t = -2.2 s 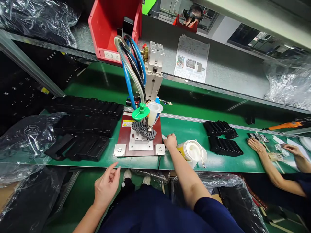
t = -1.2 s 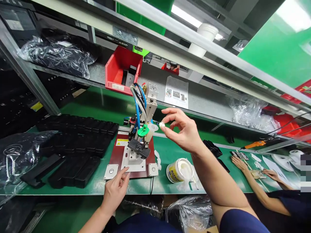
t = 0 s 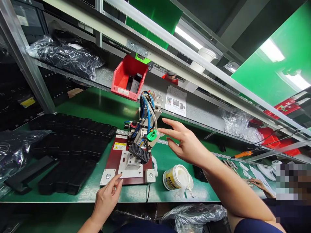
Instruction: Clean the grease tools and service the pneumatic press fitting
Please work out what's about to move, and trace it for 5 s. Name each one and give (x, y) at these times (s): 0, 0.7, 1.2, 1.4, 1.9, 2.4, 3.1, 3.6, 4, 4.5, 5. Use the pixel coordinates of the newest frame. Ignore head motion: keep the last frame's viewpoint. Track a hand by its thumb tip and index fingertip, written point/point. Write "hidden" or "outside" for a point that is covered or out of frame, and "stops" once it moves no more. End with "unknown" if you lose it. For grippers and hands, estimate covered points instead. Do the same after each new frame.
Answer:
left hand: (121, 183)/(122, 175) (142, 163)/(142, 155) (156, 146)/(151, 147) (159, 143)/(152, 150) stops
right hand: (171, 139)/(157, 131) (174, 137)/(158, 135) (174, 136)/(159, 133) (173, 136)/(158, 132) (170, 134)/(157, 133) (169, 133)/(158, 135) (170, 133)/(158, 135) (170, 130)/(159, 135) (171, 136)/(159, 135) (171, 140)/(159, 134) (183, 143)/(177, 135)

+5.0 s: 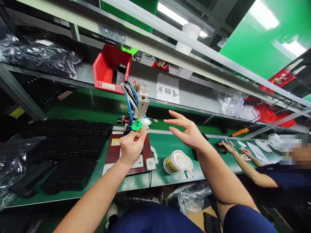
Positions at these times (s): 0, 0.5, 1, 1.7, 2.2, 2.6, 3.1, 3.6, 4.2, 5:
green syringe cap with air hose: (137, 126) (137, 126) (137, 126) (137, 126) (137, 126) (137, 126) (137, 125) (133, 125) (151, 116) (153, 119)
crumpled white tissue: (155, 155) (154, 150) (157, 155) (163, 162) (157, 145) (155, 150) (155, 150) (155, 150) hidden hidden
left hand: (147, 131)/(142, 138) (135, 170)/(134, 164) (148, 176)/(148, 172) (163, 159)/(163, 161) (158, 156)/(154, 148) (140, 136)/(138, 130) (147, 128)/(143, 127) (147, 128)/(144, 129) (147, 128)/(145, 121) (149, 127)/(151, 125)
right hand: (171, 128)/(164, 121) (155, 156)/(155, 153) (158, 157)/(157, 156) (166, 167)/(162, 161) (163, 150)/(161, 146) (164, 137)/(162, 134) (146, 120)/(134, 123) (131, 121)/(138, 122) (145, 116)/(155, 115) (148, 118)/(153, 117)

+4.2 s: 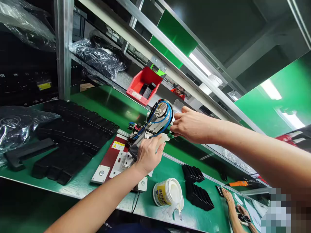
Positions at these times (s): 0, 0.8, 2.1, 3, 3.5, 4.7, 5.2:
green syringe cap with air hose: (172, 135) (170, 137) (172, 144) (171, 144) hidden hidden hidden
left hand: (163, 144)/(163, 137) (166, 144)/(165, 142) (168, 143)/(169, 147) (169, 143)/(170, 148) (168, 141)/(169, 146) (170, 142)/(170, 148) (171, 142)/(169, 149)
right hand: (171, 134)/(179, 136) (169, 136)/(173, 136) (172, 137)/(173, 137) (167, 140)/(169, 137) unknown

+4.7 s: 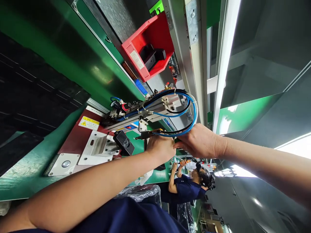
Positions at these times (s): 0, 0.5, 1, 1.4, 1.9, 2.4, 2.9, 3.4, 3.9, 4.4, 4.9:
left hand: (173, 143)/(170, 146) (174, 141)/(167, 146) (174, 142)/(167, 145) (171, 141)/(168, 143) (171, 138)/(165, 140) (172, 139)/(165, 142) (172, 142)/(167, 142) stops
right hand: (174, 143)/(182, 140) (177, 146)/(180, 142) (175, 148)/(182, 146) (174, 143)/(180, 145) (178, 145)/(183, 140) (184, 143)/(184, 141) (183, 142)/(184, 142) (177, 146)/(184, 143) unknown

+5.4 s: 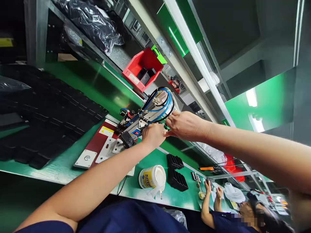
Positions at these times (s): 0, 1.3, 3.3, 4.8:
left hand: (165, 131)/(162, 132) (165, 134)/(165, 134) (164, 135)/(165, 138) (166, 127)/(164, 138)
right hand: (166, 134)/(170, 126) (171, 129)/(173, 129) (161, 132)/(171, 134) (154, 124)/(166, 138)

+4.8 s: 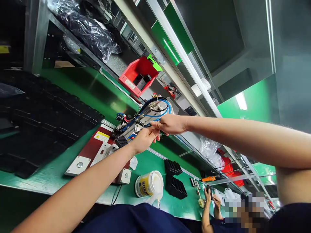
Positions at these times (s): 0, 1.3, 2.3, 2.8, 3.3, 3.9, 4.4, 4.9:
left hand: (161, 129)/(159, 140) (161, 127)/(161, 133) (164, 126)/(166, 125) (166, 124)/(167, 130) (166, 125)/(169, 129) (158, 127)/(162, 127) (150, 127)/(154, 128) (154, 129)/(154, 129)
right hand: (149, 126)/(161, 140) (156, 137)/(160, 134) (158, 131)/(159, 128) (156, 129)/(161, 133) (155, 129)/(161, 134) (155, 129)/(161, 135) (154, 130)/(161, 135) (153, 132)/(159, 134)

